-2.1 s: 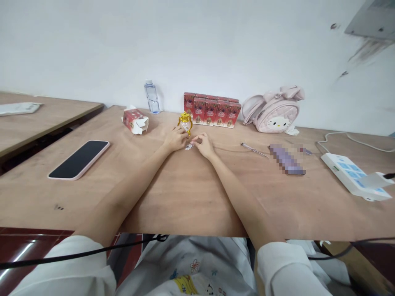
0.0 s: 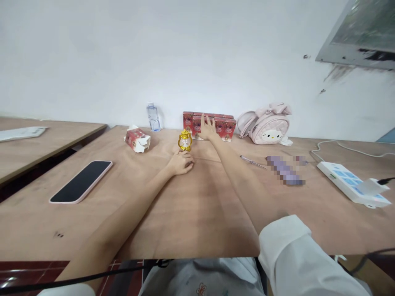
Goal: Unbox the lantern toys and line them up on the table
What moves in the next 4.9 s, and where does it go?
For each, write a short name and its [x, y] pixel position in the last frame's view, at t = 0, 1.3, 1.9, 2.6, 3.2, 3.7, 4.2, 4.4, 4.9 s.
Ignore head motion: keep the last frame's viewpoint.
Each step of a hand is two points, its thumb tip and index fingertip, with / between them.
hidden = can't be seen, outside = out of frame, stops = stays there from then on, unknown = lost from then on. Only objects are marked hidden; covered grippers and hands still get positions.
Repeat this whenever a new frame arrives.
red lantern toy box: [197, 126] [210, 143] [204, 156] [196, 152] [195, 152] [199, 154] [189, 144] [181, 135] [184, 135]
black toy lantern: hidden hidden hidden hidden hidden hidden [221, 139] [228, 135] [214, 152]
left hand: [192, 164]/[193, 164] [193, 157]/[191, 148] [195, 154]/[193, 150] [185, 146]/[186, 147] [185, 146]/[187, 146] [188, 150]/[188, 147] [178, 143]/[180, 142] [169, 140]/[176, 140] [170, 139]/[176, 140]
right hand: [199, 134]/[201, 115] [217, 147]/[222, 139] [222, 149]/[217, 147] [223, 155]/[217, 154] [211, 157]/[212, 150] [211, 157]/[212, 158] [238, 134]/[238, 137] [242, 124]/[241, 127] [218, 138]/[219, 138]

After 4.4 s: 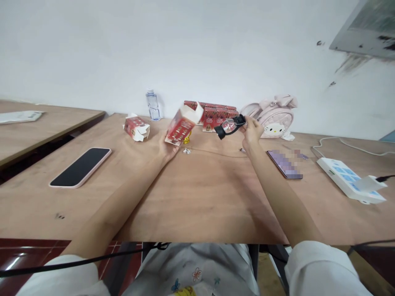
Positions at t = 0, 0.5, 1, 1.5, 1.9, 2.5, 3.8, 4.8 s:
red lantern toy box: [181, 126] [184, 126] [192, 129] [202, 145] [203, 141] [207, 137] stops
black toy lantern: [230, 127] [214, 143] [220, 149] stops
left hand: [169, 130]/[176, 130] [170, 129]/[176, 131] [176, 132]/[181, 131] [184, 142]/[184, 135] [186, 145]/[188, 137] [191, 148]/[192, 143] [188, 150]/[190, 144] [190, 144]/[194, 143]
right hand: [245, 116]/[244, 119] [220, 130]/[220, 129] [196, 151]/[200, 143] [192, 153]/[202, 142] [195, 152]/[205, 143] [193, 152]/[211, 140] [191, 155]/[207, 145] [196, 152]/[211, 144]

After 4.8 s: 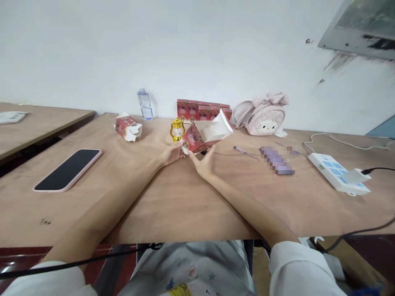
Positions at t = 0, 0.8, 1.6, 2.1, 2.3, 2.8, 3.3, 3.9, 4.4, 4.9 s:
red lantern toy box: [200, 136] [192, 137] [110, 125] [112, 131] stops
black toy lantern: [206, 150] [206, 150] [206, 150] [208, 142] [208, 141] [201, 140] [204, 141] [201, 150] [201, 150] [214, 140]
left hand: [183, 143]/[188, 142] [186, 148]/[193, 145] [118, 126]/[117, 129] unknown
right hand: [189, 151]/[204, 142] [188, 152]/[195, 146] [180, 165]/[176, 165] [205, 151]/[214, 135] [202, 151]/[211, 136] [201, 147]/[207, 140] [209, 140]/[212, 142] [206, 140]/[205, 147] unknown

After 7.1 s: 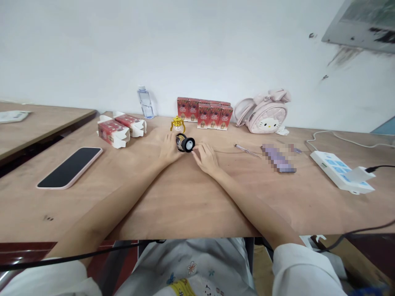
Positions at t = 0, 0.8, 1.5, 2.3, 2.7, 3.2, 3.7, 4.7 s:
right hand: [194, 151]/[192, 151] [196, 151]/[196, 152] [200, 144]/[201, 146] [199, 149]/[197, 150] [199, 148]/[198, 150] [200, 143]/[199, 138] [194, 148]/[189, 147] [196, 149]/[193, 143]

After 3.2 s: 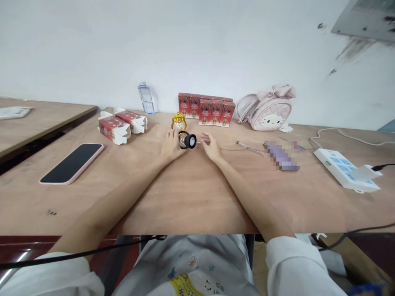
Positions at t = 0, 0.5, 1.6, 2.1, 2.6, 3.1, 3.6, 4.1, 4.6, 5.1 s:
left hand: [187, 147]/[183, 132] [188, 147]/[183, 132] [189, 149]/[186, 139] [190, 149]/[187, 139] unknown
right hand: [201, 140]/[200, 134] [195, 145]/[190, 144] [197, 145]/[194, 140] [200, 141]/[196, 141] [199, 141]/[197, 144] [200, 142]/[197, 144] [202, 141]/[198, 144] [204, 140]/[204, 143] [203, 139]/[205, 139] [202, 143]/[197, 142]

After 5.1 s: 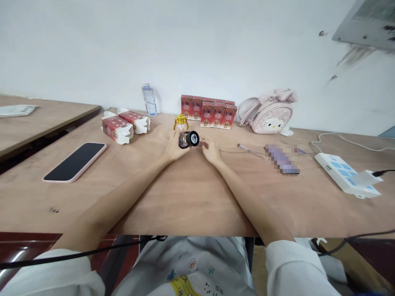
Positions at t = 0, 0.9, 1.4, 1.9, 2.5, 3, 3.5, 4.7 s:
left hand: [190, 146]/[186, 133] [193, 150]/[190, 136] [193, 152]/[192, 140] [193, 152]/[191, 140] [192, 148]/[189, 138] [187, 148]/[187, 138] [188, 146]/[184, 136] [188, 148]/[186, 134]
right hand: [203, 145]/[198, 143] [194, 151]/[195, 145] [194, 152]/[196, 146] [194, 151]/[195, 145] [194, 148]/[193, 142] [195, 147]/[194, 147] [198, 143]/[197, 145] [198, 146]/[195, 146]

